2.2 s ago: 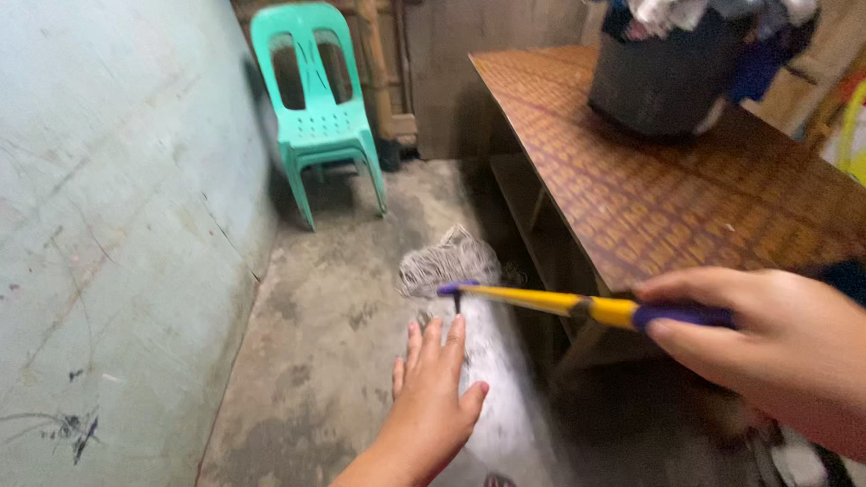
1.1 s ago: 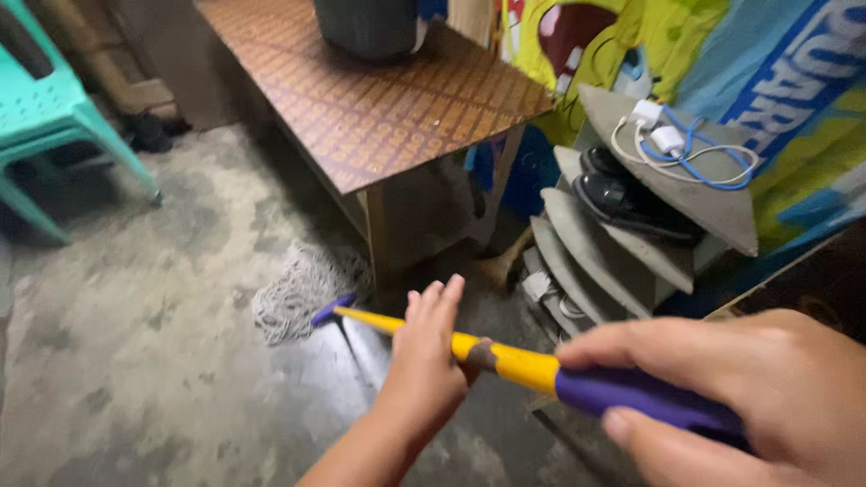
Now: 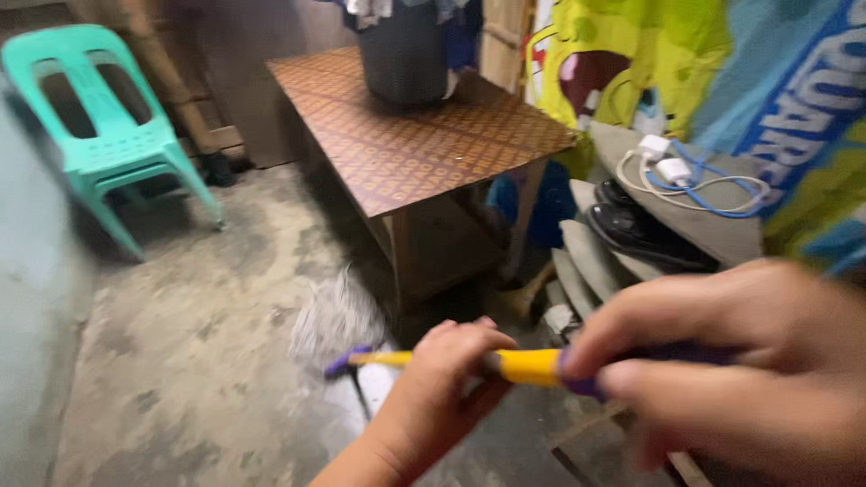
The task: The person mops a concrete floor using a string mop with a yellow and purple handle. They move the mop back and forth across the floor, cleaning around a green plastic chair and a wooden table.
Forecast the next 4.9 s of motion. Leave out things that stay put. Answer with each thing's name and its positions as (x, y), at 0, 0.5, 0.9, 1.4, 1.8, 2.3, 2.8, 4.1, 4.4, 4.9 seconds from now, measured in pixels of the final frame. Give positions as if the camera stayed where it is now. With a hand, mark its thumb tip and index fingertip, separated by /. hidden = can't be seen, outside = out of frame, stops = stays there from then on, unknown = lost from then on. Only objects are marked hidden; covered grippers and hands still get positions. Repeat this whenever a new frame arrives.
string mop with yellow and purple handle: (392, 358) (294, 368) (269, 331) (124, 477) (108, 414) (119, 410) outside (80, 390) (121, 340) outside
left hand: (502, 387)/(504, 351) (397, 393)/(392, 356) (317, 431)/(298, 363) outside/(290, 468) (187, 465)/(183, 407) outside/(71, 412) (131, 443)/(51, 371) (159, 416)/(62, 363) (117, 461)/(7, 409) (38, 486)/outside
right hand: (614, 388)/(583, 373) (412, 404)/(420, 404) (342, 411)/(340, 364) outside (248, 436)/(253, 424) outside/(225, 442) outside (232, 356)/(231, 352) (217, 323)/(213, 298) (92, 464)/(103, 445)

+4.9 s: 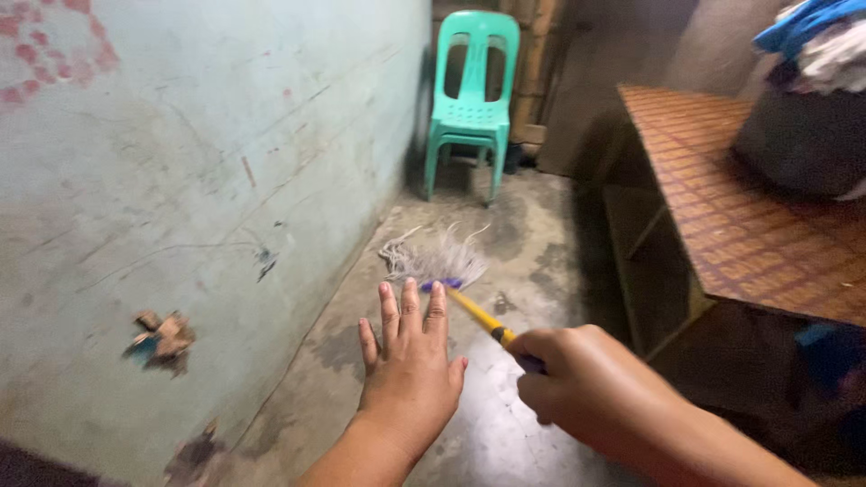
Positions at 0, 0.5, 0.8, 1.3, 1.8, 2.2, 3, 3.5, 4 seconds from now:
string mop with yellow and purple handle: (468, 306) (413, 319) (398, 272) (402, 272) (406, 287) (430, 243) (446, 319) (429, 247) (468, 206)
left hand: (463, 365)/(435, 283) (419, 352)/(400, 272) (367, 360)/(349, 280) (351, 355)/(332, 277) (400, 312)/(382, 236) (375, 318)/(358, 243) (441, 366)/(445, 278) (412, 333)/(406, 252) (435, 266)/(425, 201)
right hand: (529, 385)/(515, 369) (496, 394)/(491, 371) (439, 304)/(446, 316) (447, 318)/(454, 314) (485, 349)/(490, 336) (476, 288)/(477, 283) (543, 393)/(539, 359) (478, 283)/(472, 278) (495, 242)/(490, 243)

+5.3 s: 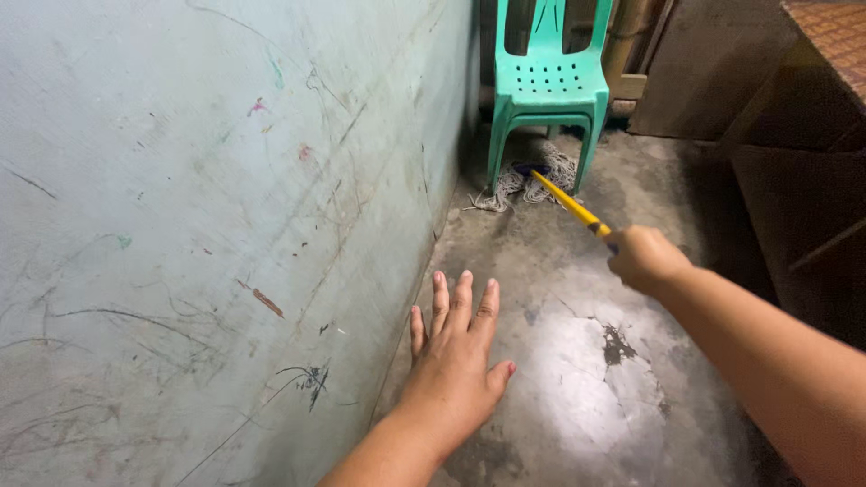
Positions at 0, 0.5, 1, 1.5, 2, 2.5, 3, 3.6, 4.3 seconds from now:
string mop with yellow and purple handle: (564, 199) (656, 311) (679, 359) (615, 402) hidden outside outside outside hidden
left hand: (509, 369)/(492, 280) (623, 383)/(609, 284) outside/(564, 379) outside/(521, 442) outside outside outside outside outside
right hand: (615, 260)/(598, 244) (772, 433)/(728, 382) (847, 390)/(830, 352) outside unknown

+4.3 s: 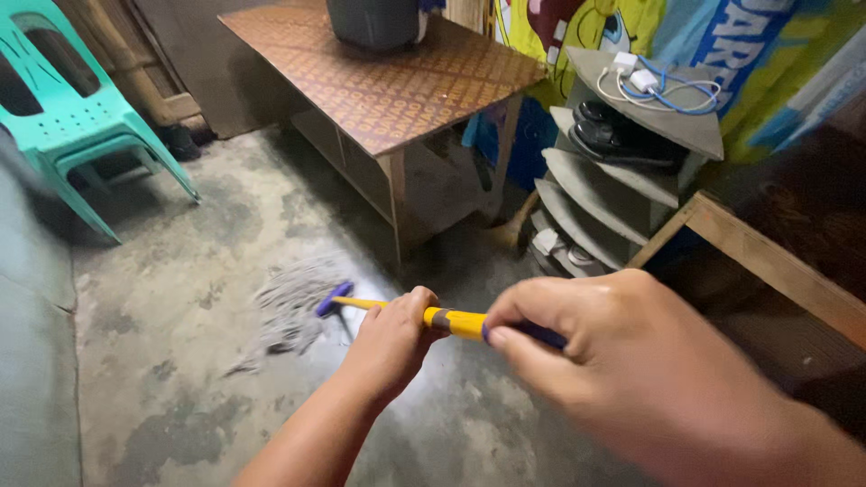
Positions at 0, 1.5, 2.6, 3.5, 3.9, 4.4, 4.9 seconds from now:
string mop with yellow and purple handle: (363, 303) (415, 327) (295, 435) (500, 290) (439, 320) (188, 457) (248, 409)
left hand: (449, 327)/(434, 311) (487, 333)/(471, 317) (386, 377)/(366, 373) (552, 308)/(531, 297) (525, 299)/(500, 291) (315, 404)/(294, 399) (371, 377)/(359, 368)
right hand: (487, 343)/(484, 326) (626, 263)/(592, 263) (467, 265)/(439, 274) (741, 222)/(695, 223) (706, 140)/(665, 148) (356, 332)/(334, 344) (455, 326)/(426, 318)

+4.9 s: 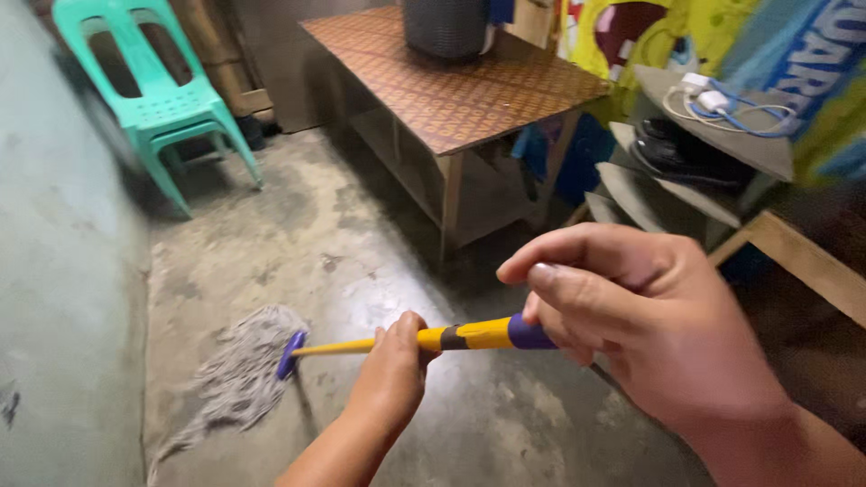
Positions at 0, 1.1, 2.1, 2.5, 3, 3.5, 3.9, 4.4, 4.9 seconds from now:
string mop with yellow and purple handle: (344, 348) (240, 206) (200, 188) (176, 190) (198, 160) (169, 137) (164, 137) (150, 127) (146, 123)
left hand: (431, 347)/(421, 337) (250, 300)/(220, 266) (210, 210)/(157, 164) (149, 234)/(86, 185) (120, 252)/(49, 214) (160, 184)/(111, 147) (186, 166)/(151, 123) (173, 183)/(135, 143) (90, 201)/(34, 170)
right hand: (549, 274)/(519, 271) (305, 214)/(304, 206) (238, 199)/(262, 192) (227, 202)/(229, 203) (247, 166)/(241, 162) (213, 168)/(211, 171) (246, 121)/(235, 112) (198, 128)/(205, 126) (179, 125)/(175, 125)

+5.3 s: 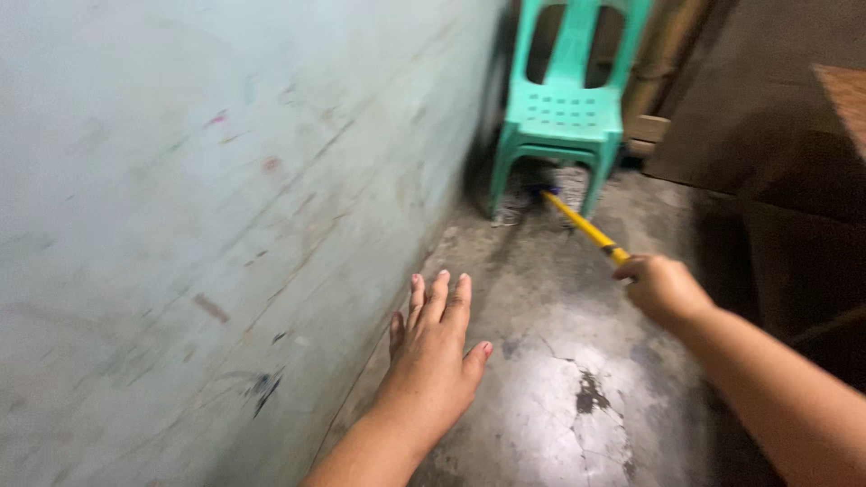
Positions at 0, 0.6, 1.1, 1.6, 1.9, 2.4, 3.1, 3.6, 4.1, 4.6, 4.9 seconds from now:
string mop with yellow and purple handle: (578, 219) (610, 238) (602, 215) (573, 340) (569, 431) (630, 374) outside outside outside outside outside
left hand: (487, 348)/(463, 276) (565, 331)/(545, 259) (487, 348)/(465, 275) (534, 434)/(529, 340) outside/(561, 392) outside/(601, 440) outside outside outside outside outside
right hand: (637, 290)/(616, 276) (682, 301)/(657, 284) (644, 285)/(642, 275) outside/(630, 482) outside outside unknown

